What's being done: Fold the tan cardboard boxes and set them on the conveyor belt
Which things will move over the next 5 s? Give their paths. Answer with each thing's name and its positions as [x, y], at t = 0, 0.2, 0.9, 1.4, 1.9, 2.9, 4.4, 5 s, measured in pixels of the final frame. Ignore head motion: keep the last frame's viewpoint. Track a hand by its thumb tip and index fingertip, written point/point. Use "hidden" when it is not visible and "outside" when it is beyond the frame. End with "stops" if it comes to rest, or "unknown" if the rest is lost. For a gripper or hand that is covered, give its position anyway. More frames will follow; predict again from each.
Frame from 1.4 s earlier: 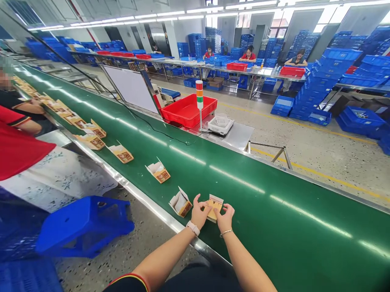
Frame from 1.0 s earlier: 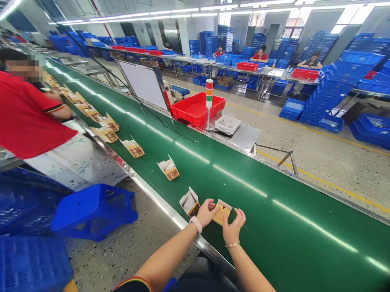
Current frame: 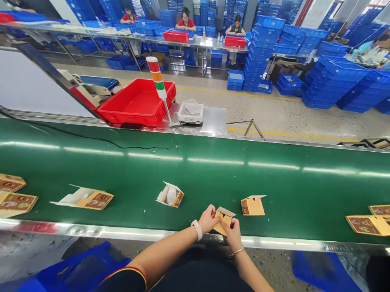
tan cardboard box: [224, 221] [228, 221] [242, 224] [261, 222] stops
tan cardboard box: [171, 195] [171, 195] [171, 195] [171, 195] [201, 190] stops
tan cardboard box: [88, 199] [88, 199] [88, 199] [88, 199] [88, 199] [99, 186] [38, 191] [38, 191]
tan cardboard box: [15, 204] [15, 204] [15, 204] [15, 204] [15, 204] [15, 204] [90, 195] [123, 195]
left hand: [220, 218]/[215, 214] [209, 216]/[203, 218] [172, 193]/[173, 190] [191, 206]/[196, 197] [209, 201]/[206, 202] [156, 208]/[157, 195] [122, 212]/[123, 202] [140, 197]/[131, 199]
right hand: [222, 219]/[229, 223] [224, 227]/[234, 223] [235, 223]/[243, 219] [213, 217]/[217, 203] [214, 202]/[212, 203] [163, 210]/[161, 198] [134, 208]/[129, 197] [149, 191]/[153, 190]

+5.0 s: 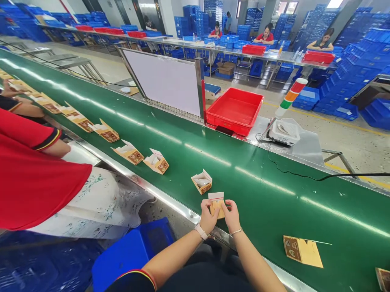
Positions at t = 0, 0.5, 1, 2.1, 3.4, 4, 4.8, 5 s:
tan cardboard box: [217, 206] [224, 214] [271, 235] stops
tan cardboard box: [202, 182] [202, 182] [202, 182] [227, 206] hidden hidden hidden hidden
left hand: [217, 208]/[210, 206] [227, 208]/[222, 205] [212, 202]/[204, 183] [224, 202]/[217, 197] outside unknown
right hand: [223, 204]/[224, 203] [224, 206]/[226, 206] [206, 243]/[205, 229] [225, 203]/[230, 202] unknown

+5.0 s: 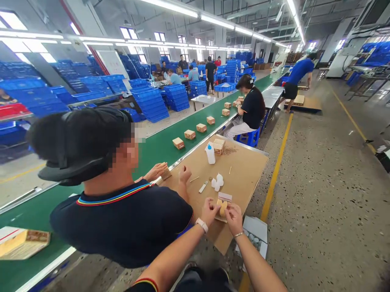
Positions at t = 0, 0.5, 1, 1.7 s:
tan cardboard box: [223, 206] [224, 214] outside hidden
left hand: [221, 207]/[215, 200] [232, 217]/[227, 206] outside/[181, 259] outside
right hand: [226, 210]/[226, 216] [225, 221]/[232, 205] unknown

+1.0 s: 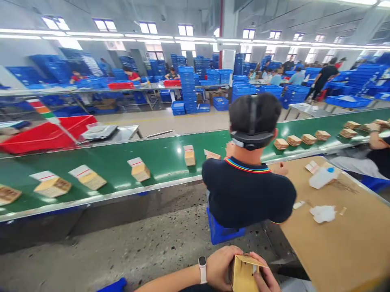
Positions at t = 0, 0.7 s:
tan cardboard box: [247, 274] [119, 199]
left hand: outside/[244, 258] [158, 234]/[158, 210]

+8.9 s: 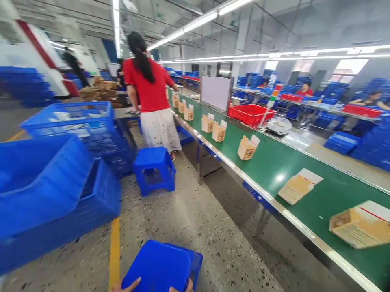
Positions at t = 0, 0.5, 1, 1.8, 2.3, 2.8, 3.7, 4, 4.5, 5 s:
tan cardboard box: [247, 148] [247, 148] [247, 148] [388, 277] outside stops
tan cardboard box: [219, 131] [219, 131] [219, 131] [219, 131] [219, 131] [321, 260] outside outside outside outside
tan cardboard box: [208, 123] [208, 123] [208, 123] [208, 123] [208, 123] [208, 123] [208, 123] [208, 123] [295, 213] [311, 214]

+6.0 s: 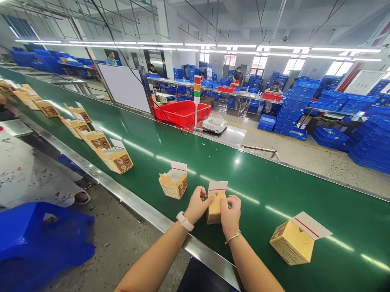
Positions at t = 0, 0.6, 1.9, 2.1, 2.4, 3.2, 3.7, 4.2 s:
tan cardboard box: [216, 204] [231, 213] [271, 235] stops
tan cardboard box: [174, 182] [174, 182] [208, 198] [212, 202] [220, 208] [240, 227] [254, 238] [268, 247]
left hand: [213, 198]/[208, 198] [236, 204]/[234, 198] [215, 208]/[219, 199] [216, 212]/[217, 207] [219, 203]/[215, 211] [234, 215]/[236, 208] [250, 226]/[248, 216] [256, 228]/[251, 218]
right hand: [223, 199]/[223, 202] [233, 209]/[243, 202] [213, 197]/[211, 201] [210, 206]/[211, 205] [228, 198]/[225, 201] [237, 214]/[237, 212] [250, 219]/[247, 213] [275, 232]/[266, 225]

